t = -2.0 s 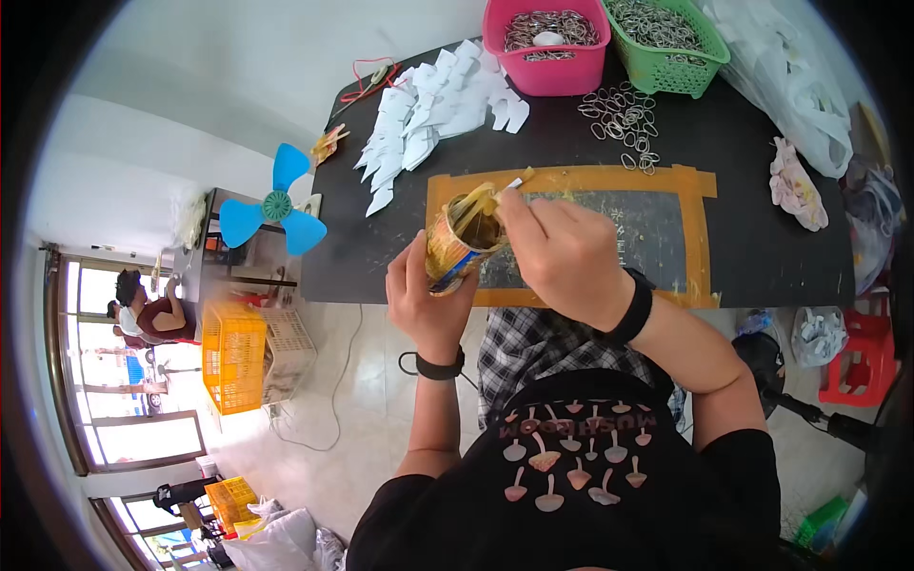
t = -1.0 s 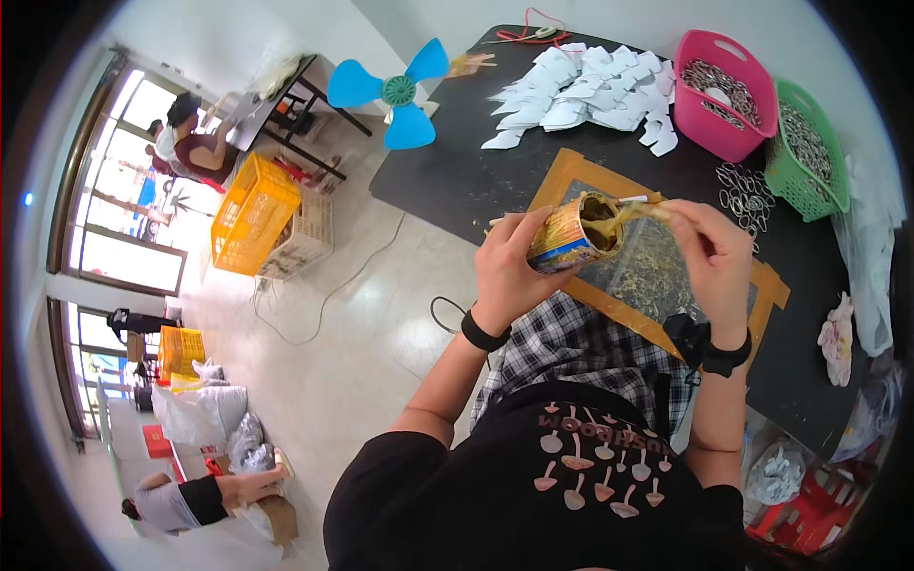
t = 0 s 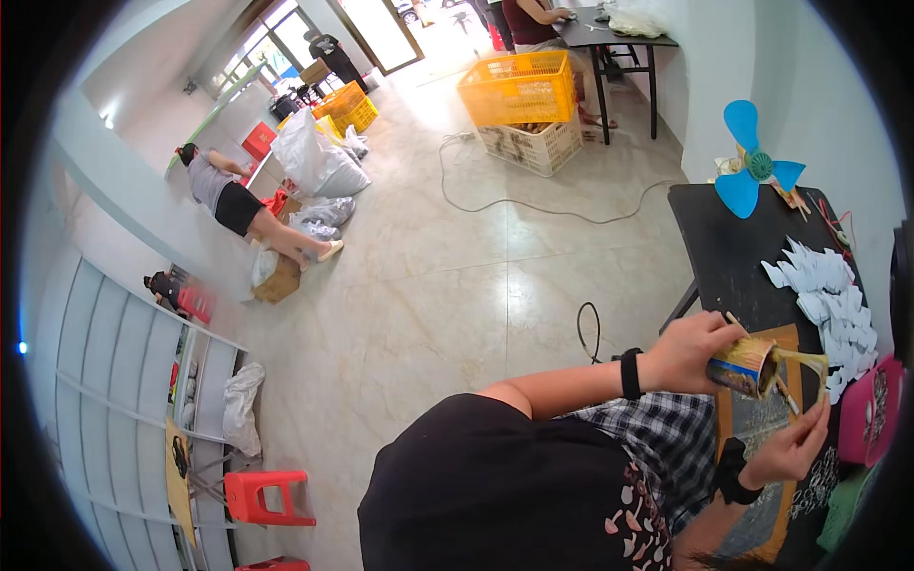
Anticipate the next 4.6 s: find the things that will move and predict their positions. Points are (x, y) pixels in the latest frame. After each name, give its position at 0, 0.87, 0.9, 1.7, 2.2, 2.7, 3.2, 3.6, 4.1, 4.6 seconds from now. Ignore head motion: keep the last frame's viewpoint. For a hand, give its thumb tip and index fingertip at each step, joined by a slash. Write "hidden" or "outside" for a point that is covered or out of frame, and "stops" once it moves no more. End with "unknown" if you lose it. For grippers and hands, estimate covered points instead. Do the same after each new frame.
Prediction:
open tin can of yellow glue: (744, 367) (768, 414) (768, 415) (763, 402) (758, 405) (759, 400) (763, 402) stops
glue-coated scraper tool: (823, 385) (858, 432) (858, 433) (850, 413) (801, 433) (778, 399) (784, 411) (807, 428) (786, 403) (795, 411)
left hand: (724, 384)/(742, 335) (740, 439)/(774, 390) (740, 440)/(775, 390) (732, 428)/(769, 354) (730, 424)/(775, 363) (737, 427)/(773, 384) stops
right hand: (817, 409)/(827, 396) (849, 449)/(833, 461) (850, 451)/(834, 462) (838, 435)/(852, 414) (801, 439)/(807, 425) (781, 410)/(779, 416) (780, 430)/(788, 422) (801, 445)/(810, 439) (789, 415)/(789, 408) (793, 427)/(798, 419)

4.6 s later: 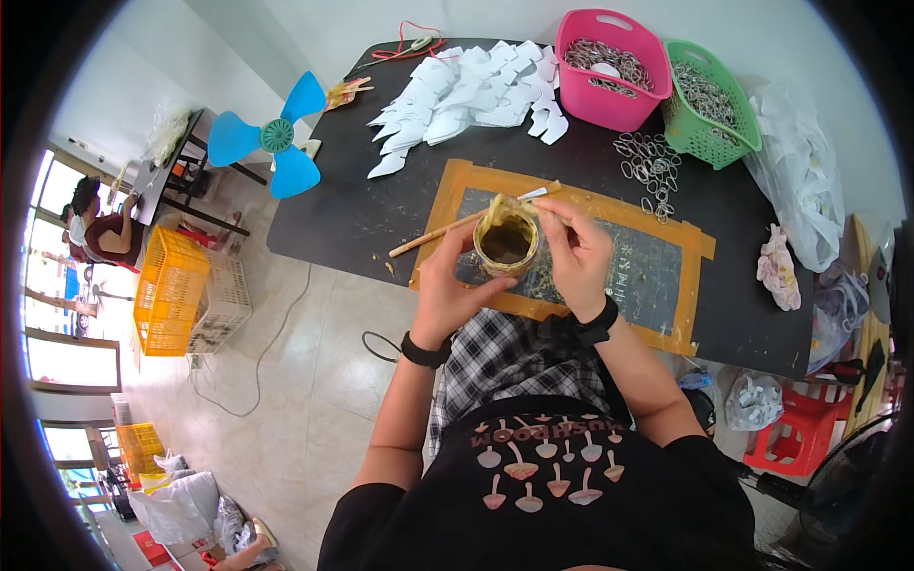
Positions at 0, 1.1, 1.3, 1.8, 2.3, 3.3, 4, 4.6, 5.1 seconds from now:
open tin can of yellow glue: (506, 244) (522, 249) (528, 249) (521, 253) (519, 250) (519, 249) (522, 247) (537, 249) (535, 234)
glue-coated scraper tool: (527, 208) (539, 226) (541, 229) (535, 235) (544, 232) (525, 247) (533, 225) (593, 189) (789, 151)
left hand: (512, 283)/(485, 226) (540, 278)/(500, 227) (544, 275)/(505, 220) (539, 283)/(503, 226) (534, 280)/(501, 225) (536, 281)/(502, 225) (543, 272)/(506, 225) (548, 276)/(515, 226) (549, 268)/(520, 211)
right hand: (545, 216)/(539, 204) (572, 268)/(572, 249) (563, 251)/(564, 235) (550, 230)/(550, 230) (563, 233)/(553, 232) (545, 255)/(540, 244) (566, 267)/(558, 224) (610, 212)/(611, 192) (793, 186)/(803, 168)

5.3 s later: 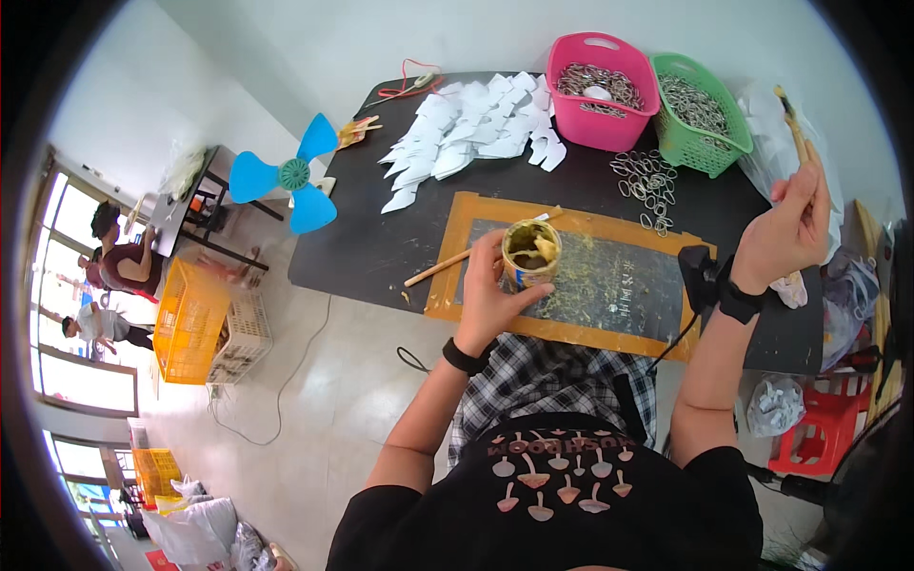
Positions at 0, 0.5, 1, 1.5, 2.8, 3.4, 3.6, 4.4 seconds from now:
glue-coated scraper tool: (795, 131) (554, 230) (541, 240) (541, 238) (549, 243) (562, 248) (561, 256) (569, 261)
left hand: (549, 287)/(514, 233) (534, 294)/(493, 230) (534, 287)/(502, 239) (531, 289)/(502, 250) (537, 300)/(500, 243) (373, 162)/(378, 166) (364, 151)/(366, 156) (343, 152)/(344, 146)
right hand: (803, 168)/(801, 147) (577, 221)/(573, 217) (539, 222)/(536, 238) (555, 212)/(542, 226) (559, 218)/(549, 237) (576, 225)/(560, 239) (581, 230)/(563, 244) (586, 235)/(569, 253)

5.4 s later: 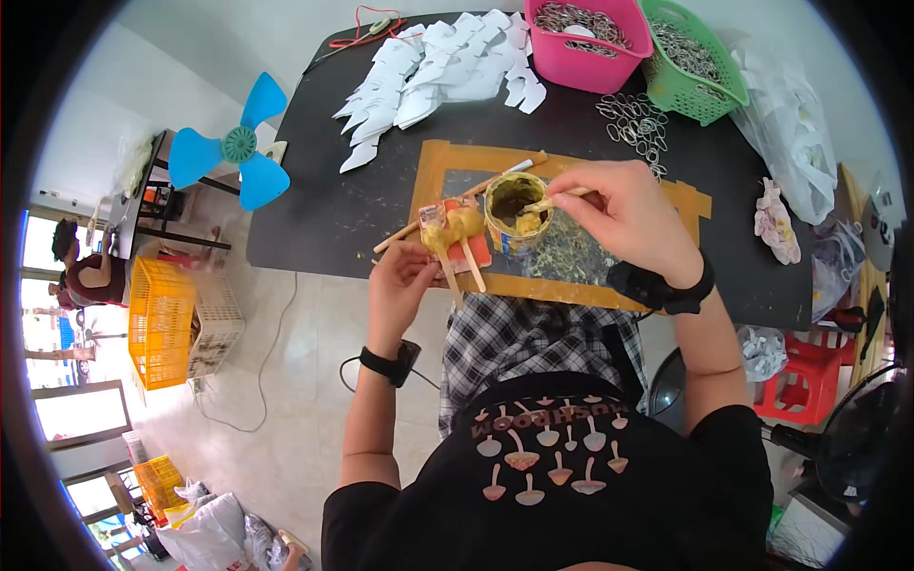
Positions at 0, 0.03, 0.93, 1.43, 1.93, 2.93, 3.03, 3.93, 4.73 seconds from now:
open tin can of yellow glue: (516, 213) (516, 213) (537, 230) (558, 246) (570, 226) (568, 223) (568, 223) (579, 217) (563, 214)
glue-coated scraper tool: (557, 198) (556, 197) (585, 221) (779, 191) (795, 154) (599, 208) (587, 220) (612, 203) (618, 140)
left hand: (436, 267)/(425, 260) (431, 263)/(421, 253) (550, 258)/(507, 205) (551, 264)/(528, 214) (591, 253)/(545, 197) (506, 263)/(481, 222) (525, 262)/(500, 211) (566, 258)/(545, 199) (439, 258)/(415, 240)
right hand: (563, 190)/(558, 188) (562, 189)/(559, 186) (594, 189)/(587, 229) (785, 190)/(768, 192) (807, 162)/(783, 155) (623, 199)/(628, 202) (602, 209)/(613, 211) (625, 223)/(634, 200) (655, 155)/(641, 143)

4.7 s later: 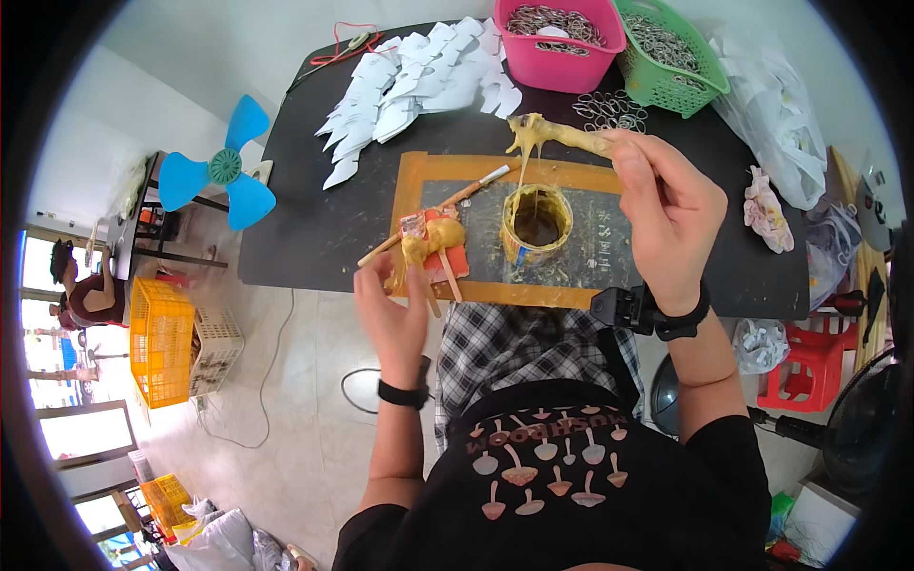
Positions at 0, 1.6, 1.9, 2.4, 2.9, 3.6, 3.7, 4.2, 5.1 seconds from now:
glue-coated scraper tool: (578, 138) (495, 239) (509, 265) (572, 253) (572, 191) (570, 267) (575, 271) (585, 231) (678, 226)
red card with glue lumps and stuck wooden sticks: (433, 243) (440, 246) (456, 236) (458, 210) (478, 206) (470, 205) (463, 203) (432, 195) (361, 180)
left hand: (418, 271)/(394, 254) (407, 283)/(406, 242) (420, 274)/(427, 228) (414, 261)/(428, 215) (432, 258)/(433, 210) (440, 255)/(443, 204) (436, 254)/(435, 205) (411, 248)/(410, 192) (369, 245)/(366, 184)
right hand: (617, 150)/(604, 139) (530, 240)/(521, 225) (540, 282)/(532, 260) (597, 273)/(591, 253) (594, 209)/(584, 199) (592, 280)/(582, 261) (604, 278)/(591, 266) (613, 243)/(601, 228) (688, 244)/(685, 237)

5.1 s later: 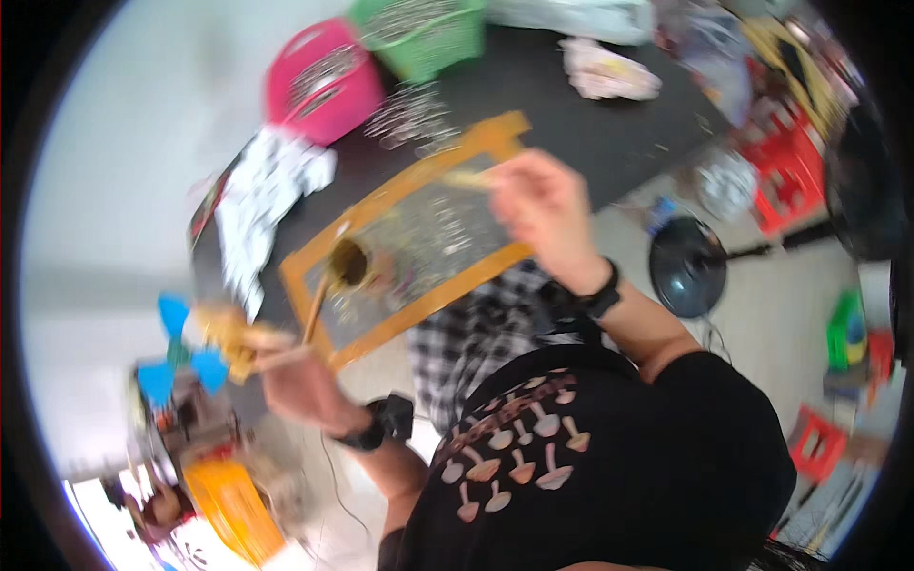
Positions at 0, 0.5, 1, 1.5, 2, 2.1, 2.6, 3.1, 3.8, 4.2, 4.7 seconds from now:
glue-coated scraper tool: (471, 180) (391, 255) (378, 262) (398, 238) (401, 235) (402, 221) (415, 222) (380, 268) (377, 273) (376, 292) (351, 291)
red card with glue lumps and stuck wooden sticks: (228, 337) (274, 336) (285, 360) (302, 326) (299, 342) (290, 351) (311, 335) (333, 319) (344, 317) (328, 317) (328, 317)
left hand: (266, 369)/(239, 333) (289, 371)/(267, 354) (299, 388)/(280, 374) (310, 359)/(292, 346) (304, 378)/(289, 355) (292, 392)/(282, 361) (309, 375)/(295, 347) (321, 353)/(313, 328) (332, 354)/(319, 341) (409, 302)/(350, 280) (406, 289)/(355, 279)
right hand: (494, 187)/(487, 182) (419, 248)/(409, 235) (394, 256)/(380, 241) (422, 235)/(407, 216) (430, 234)/(417, 203) (435, 224)/(421, 192) (441, 215)/(436, 207) (404, 241)/(394, 233) (400, 258)/(391, 251) (403, 289)/(395, 280) (385, 302)/(368, 293)

